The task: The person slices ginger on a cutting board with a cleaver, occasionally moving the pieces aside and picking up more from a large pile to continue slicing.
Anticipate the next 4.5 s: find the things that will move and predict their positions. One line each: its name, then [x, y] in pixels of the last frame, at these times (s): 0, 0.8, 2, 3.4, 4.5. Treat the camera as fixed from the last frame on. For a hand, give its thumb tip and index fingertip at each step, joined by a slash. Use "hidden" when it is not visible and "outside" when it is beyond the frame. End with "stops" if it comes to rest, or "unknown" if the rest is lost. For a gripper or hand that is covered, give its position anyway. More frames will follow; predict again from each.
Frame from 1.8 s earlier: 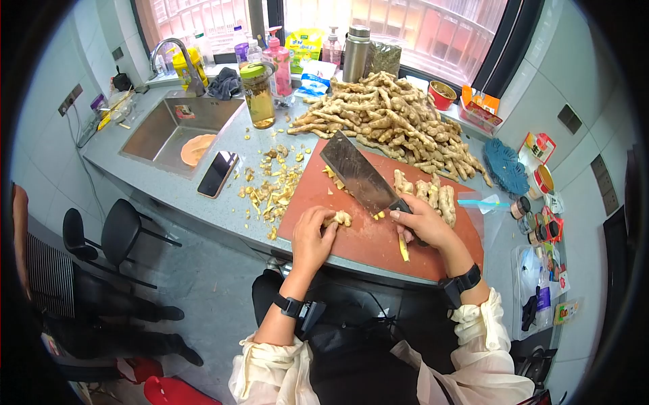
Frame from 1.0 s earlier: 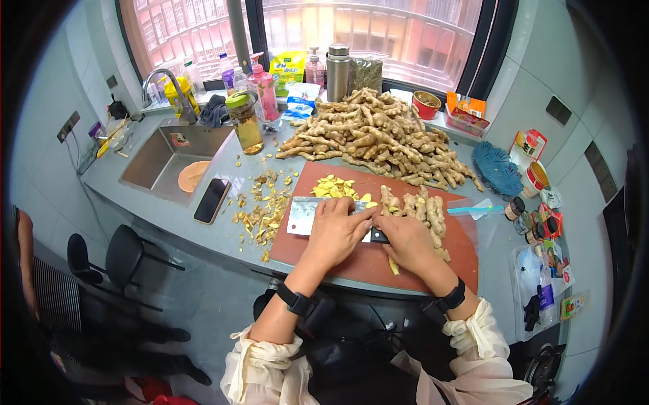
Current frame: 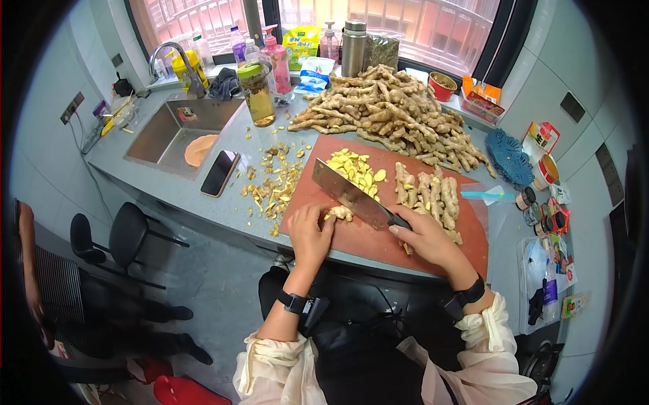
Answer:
steel cleaver with black handle: [352, 194] [348, 199] [342, 195] [338, 192] [338, 190]
right hand: [392, 229]/[387, 213] [388, 231]/[395, 219] [382, 229]/[389, 215] [377, 227]/[385, 213] [375, 226]/[381, 212]

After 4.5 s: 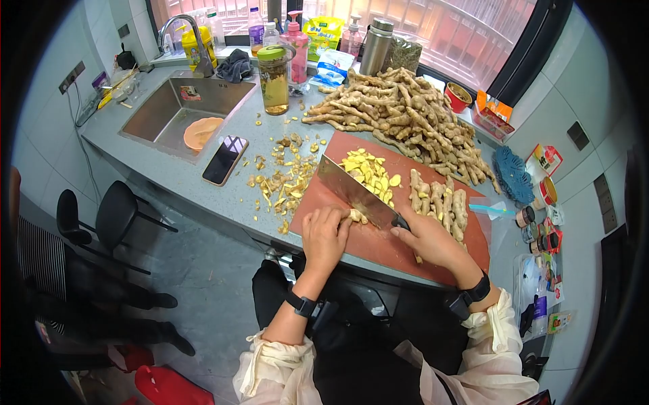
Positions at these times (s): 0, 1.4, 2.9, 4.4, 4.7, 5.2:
steel cleaver with black handle: [358, 192] [361, 194] [357, 193] [347, 196] [348, 199] [348, 183]
right hand: [394, 232]/[400, 219] [400, 236]/[405, 223] [390, 234]/[399, 222] [383, 235]/[392, 222] [385, 237]/[389, 220] [377, 222]/[383, 209]

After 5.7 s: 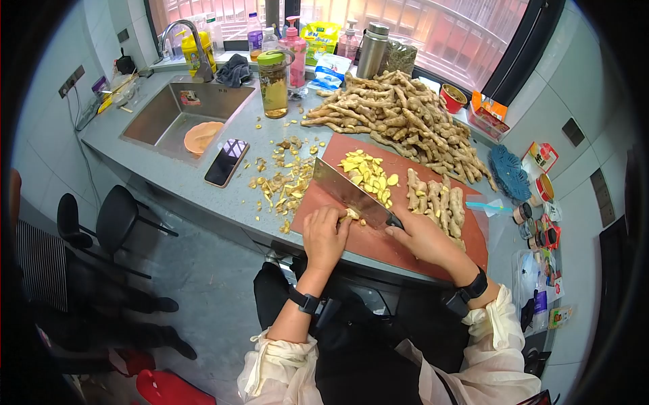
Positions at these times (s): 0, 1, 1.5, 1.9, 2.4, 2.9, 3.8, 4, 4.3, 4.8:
steel cleaver with black handle: [352, 194] [338, 191] [356, 182] [365, 178] [368, 192] [352, 203] [346, 195] [352, 195] stops
right hand: [389, 231]/[394, 218] [372, 227]/[381, 214] [386, 220]/[392, 209] [398, 220]/[400, 207] [400, 233]/[403, 219] [391, 241]/[395, 225] [379, 231]/[386, 219] [387, 234]/[394, 222] [387, 236]/[392, 222] [388, 240]/[391, 223]

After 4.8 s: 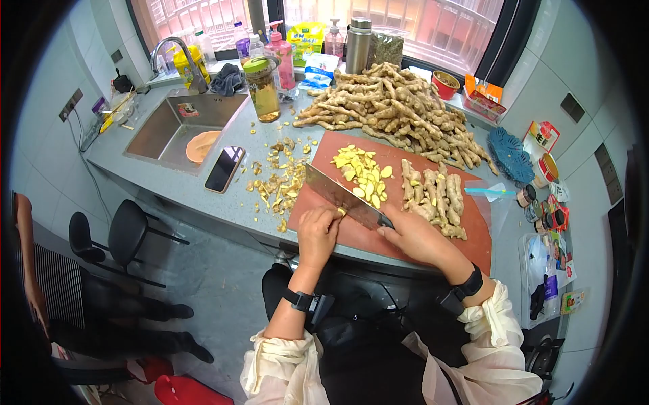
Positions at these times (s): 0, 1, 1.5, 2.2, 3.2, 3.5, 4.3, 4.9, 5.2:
steel cleaver with black handle: [343, 195] [339, 194] [331, 196] [380, 178] [392, 184] [356, 209] [363, 188] [348, 195] [344, 188]
small knobby piece of ginger: [341, 212] [339, 212] [338, 215] [346, 206] [332, 186] [305, 194] [348, 208] stops
left hand: [338, 219]/[336, 215] [337, 219]/[337, 216] [337, 220]/[336, 216] [339, 214]/[337, 203] [335, 188]/[325, 184] [309, 194]/[294, 194] [344, 212]/[340, 208] stops
right hand: [381, 232]/[384, 215] [378, 229]/[382, 213] [368, 230]/[372, 212] [402, 228]/[398, 217] [417, 234]/[412, 220] [398, 241]/[392, 227] [400, 223]/[400, 210] [385, 227]/[391, 212] [380, 222]/[383, 208]

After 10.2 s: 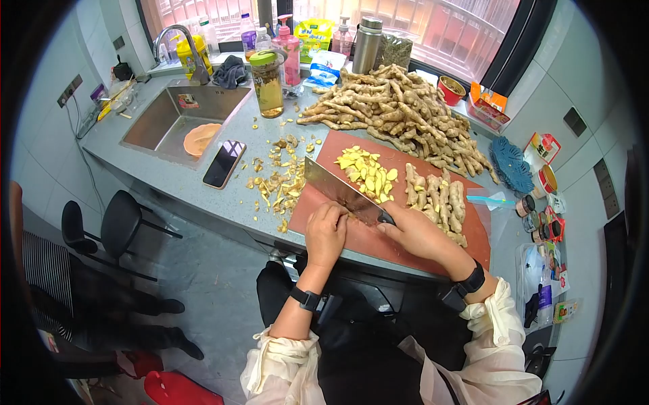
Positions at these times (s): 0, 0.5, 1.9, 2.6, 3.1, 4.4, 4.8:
steel cleaver with black handle: [343, 191] [333, 180] [378, 179] [373, 185] [386, 179] [424, 179] [381, 204]
long yellow strip of ginger: [410, 247] [410, 247] [410, 247] [410, 247] [410, 247] [362, 215] [343, 214]
left hand: [345, 216]/[343, 213] [346, 217]/[344, 213] [293, 254]/[288, 243] [297, 296]/[292, 285] [306, 303]/[301, 290] [354, 224]/[351, 216] [335, 221]/[331, 213]
right hand: [380, 229]/[384, 212] [364, 220]/[369, 209] [397, 223]/[400, 208] [392, 225]/[400, 211] [401, 223]/[400, 210] [439, 233]/[436, 216] [423, 231]/[416, 217]

